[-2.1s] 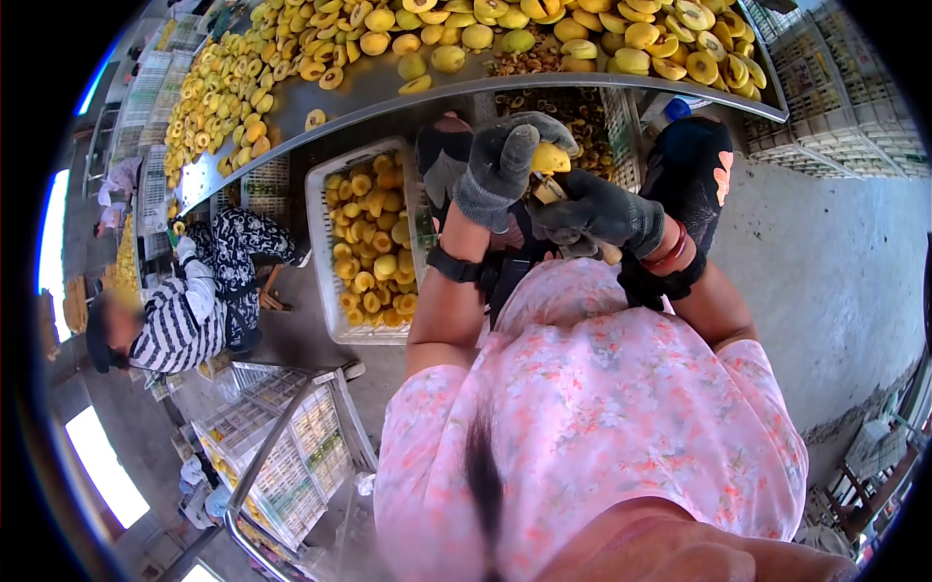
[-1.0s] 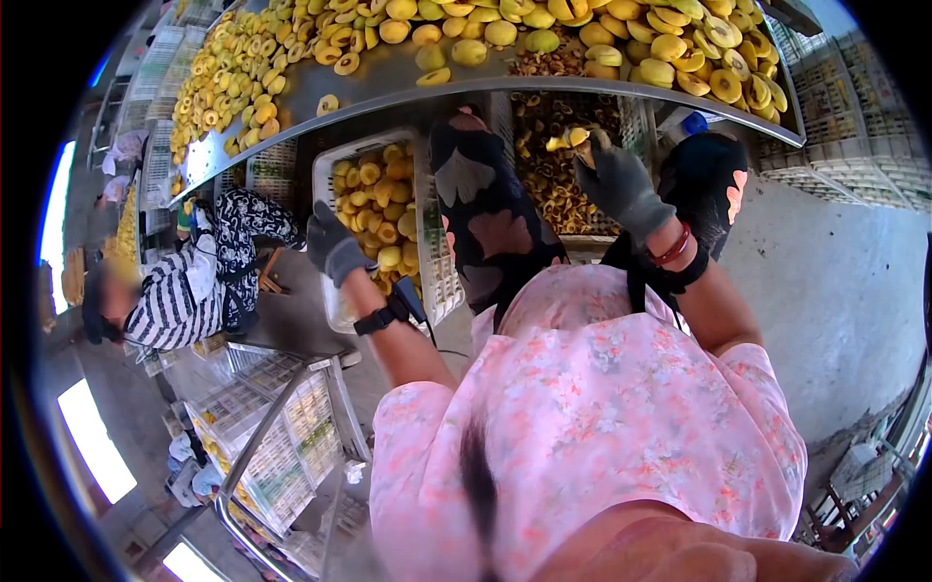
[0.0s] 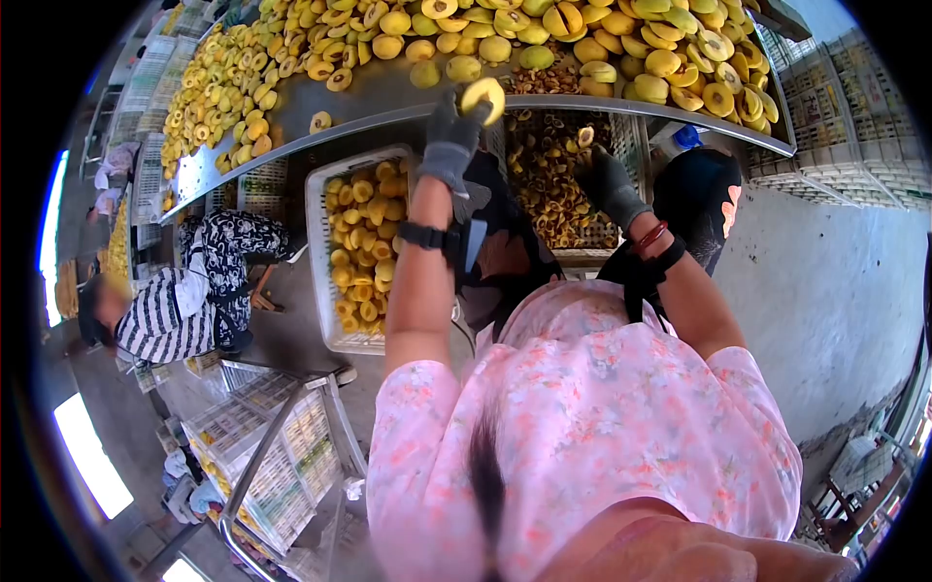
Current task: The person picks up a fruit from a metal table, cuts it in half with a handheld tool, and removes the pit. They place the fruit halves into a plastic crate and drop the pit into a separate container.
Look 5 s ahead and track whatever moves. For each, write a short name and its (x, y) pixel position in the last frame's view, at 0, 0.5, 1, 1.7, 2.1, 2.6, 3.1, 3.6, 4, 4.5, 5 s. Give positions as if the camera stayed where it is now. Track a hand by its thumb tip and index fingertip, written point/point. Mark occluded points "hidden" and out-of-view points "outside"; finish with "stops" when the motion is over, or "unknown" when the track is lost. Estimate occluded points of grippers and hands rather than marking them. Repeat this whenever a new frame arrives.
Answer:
wooden-handled pitting knife: (585, 141) (576, 176) (575, 184) (576, 210) (570, 210) (568, 190) (567, 187) (550, 160) (556, 166) (556, 201) (580, 192)
yellow peach half: (482, 100) (526, 154) (562, 175) (569, 187) (560, 183) hidden hidden hidden hidden hidden hidden
yellow peach half: (424, 74) (424, 74) (424, 74) (424, 74) (424, 74) (424, 74) (428, 69) (457, 92) (528, 145) (542, 162) (365, 207)
left hand: (486, 103)/(468, 89) (519, 140)/(515, 130) (547, 158)/(549, 141) (553, 173)/(561, 153) (550, 173)/(552, 152) (338, 194)/(320, 198) (441, 79)/(428, 60) (425, 84)/(458, 77) (527, 144)/(519, 115) (535, 158)/(541, 136) (370, 199)/(356, 196)
right hand: (577, 168)/(584, 164) (566, 198)/(568, 190) (562, 199)/(559, 189) (565, 220)/(568, 226) (561, 226)/(563, 227) (565, 206)/(575, 199) (565, 205)/(570, 204) (541, 183)/(553, 165) (541, 183)/(553, 172) (551, 220)/(545, 225) (562, 209)/(566, 206)

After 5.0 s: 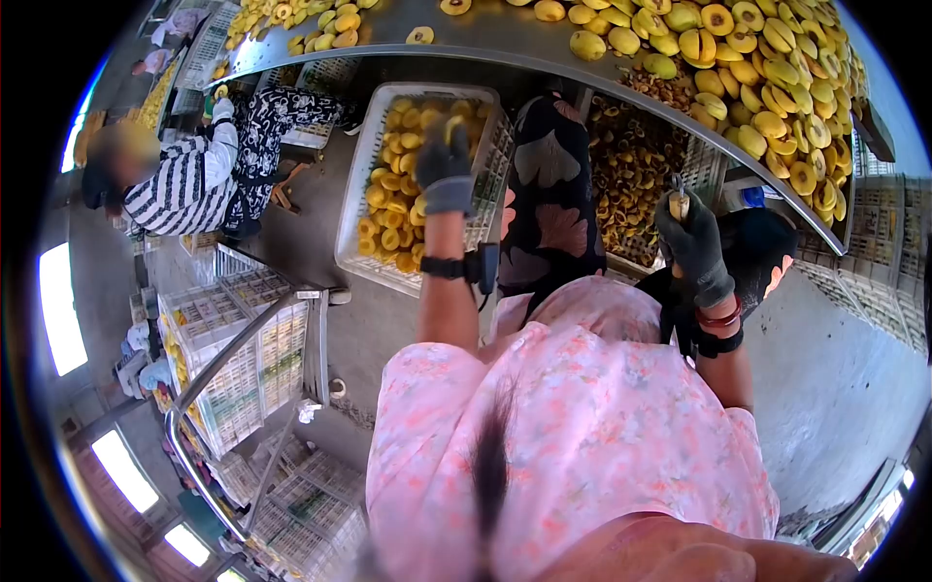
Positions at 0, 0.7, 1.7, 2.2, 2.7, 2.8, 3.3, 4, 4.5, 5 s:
wooden-handled pitting knife: (679, 205) (650, 185) (681, 188) (677, 201) (675, 227) (680, 223) (656, 200) (648, 179) (654, 145) (688, 173)
yellow peach half: (421, 35) (427, 30) (676, 157) (688, 169) (637, 147) (565, 134) hidden hidden hidden hidden
yellow peach half: (456, 4) (456, 4) (456, 4) (456, 4) (456, 4) (456, 4) (456, 4) outside (597, 56) (679, 130)
left hand: (461, 125)/(445, 117) (432, 33)/(414, 29) (682, 140)/(684, 134) (697, 163)/(698, 151) (629, 113)/(641, 125) (546, 107)/(562, 112) (406, 202)/(390, 210) (468, 5)/outside (592, 46)/(599, 42) (687, 140)/(675, 109)
right hand: (657, 214)/(659, 212) (637, 189)/(645, 182) (668, 201)/(678, 184) (656, 216)/(653, 211) (662, 244)/(656, 241) (660, 237)/(658, 231) (648, 207)/(657, 199) (637, 186)/(647, 181) (643, 157)/(654, 153) (672, 183)/(683, 169)

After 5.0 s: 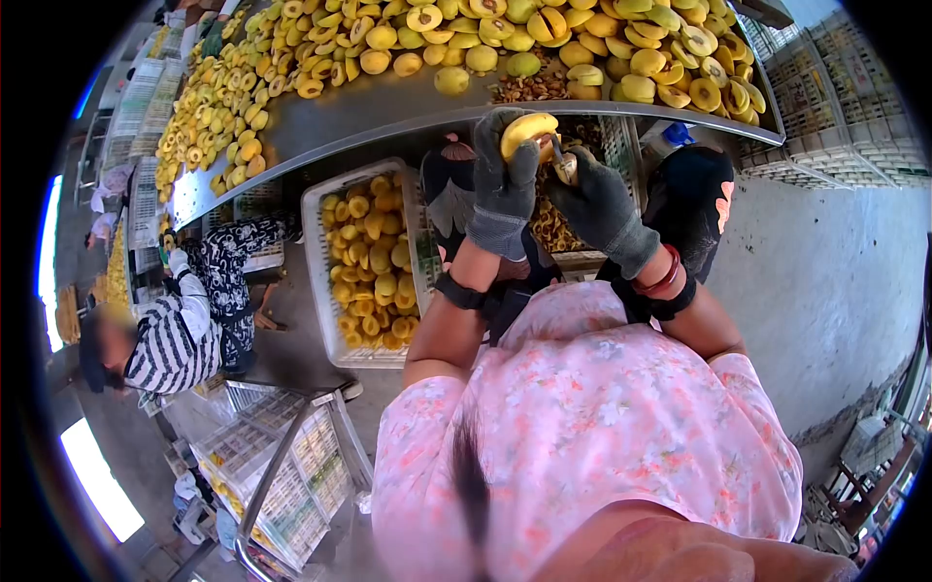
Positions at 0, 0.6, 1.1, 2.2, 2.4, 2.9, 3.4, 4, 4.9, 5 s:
wooden-handled pitting knife: (565, 166) (561, 180) (554, 185) (549, 211) (539, 206) (530, 171) (528, 174) (536, 192) (535, 174) (534, 179)
yellow peach half: (529, 135) (528, 158) (534, 159) hidden hidden hidden hidden hidden hidden hidden
greenish peach half: hidden hidden hidden hidden hidden hidden hidden (393, 47) (406, 80) (406, 80)
left hand: (536, 143)/(517, 117) (543, 176)/(517, 135) (539, 170)/(527, 137) (382, 293)/(369, 298) (333, 219)/(313, 218) (312, 66)/(285, 67) (319, 55)/(316, 56) (409, 57)/(388, 35) (334, 57)/(323, 55) (346, 60)/(342, 51)
right hand: (553, 184)/(559, 164) (550, 198)/(549, 171) (543, 199)/(541, 172) (542, 230)/(543, 232) (531, 223)/(536, 224) (520, 183)/(526, 177) (521, 185)/(524, 178) (531, 205)/(535, 189) (529, 184)/(532, 174) (529, 189)/(532, 177)

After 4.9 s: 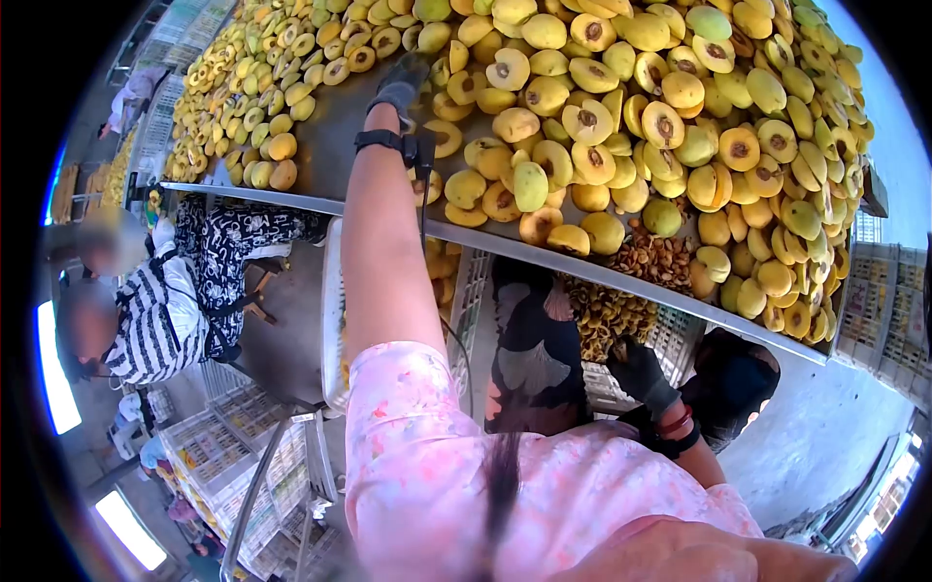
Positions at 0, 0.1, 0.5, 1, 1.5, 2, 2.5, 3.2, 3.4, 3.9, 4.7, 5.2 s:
wooden-handled pitting knife: (619, 349) (615, 352) (624, 374) (681, 396) (737, 469) (733, 488) (686, 453) (685, 479) (688, 481) (685, 474) (683, 483) (705, 465)
yellow peach half: hidden hidden hidden (636, 302) (712, 463) (711, 483) (688, 474) (697, 503) (697, 508) (696, 502) (689, 501) (680, 459)
left hand: (425, 67)/(410, 54) (443, 84)/(439, 64) (462, 120)/(437, 92) (644, 274)/(648, 251) (691, 475)/(700, 438) (688, 486)/(699, 471) (690, 477)/(697, 464) (689, 521)/(708, 481) (685, 527)/(705, 487) (690, 519)/(707, 483) (681, 518)/(697, 481) (680, 463)/(691, 442)
right hand: (610, 360)/(615, 345) (607, 363)/(613, 347) (614, 385)/(624, 365) (660, 409)/(664, 398) (723, 474)/(721, 454) (722, 492)/(722, 471) (664, 463)/(674, 454) (671, 486)/(682, 470) (671, 489)/(682, 472) (660, 488)/(682, 460) (666, 494)/(676, 475) (684, 472)/(697, 460)

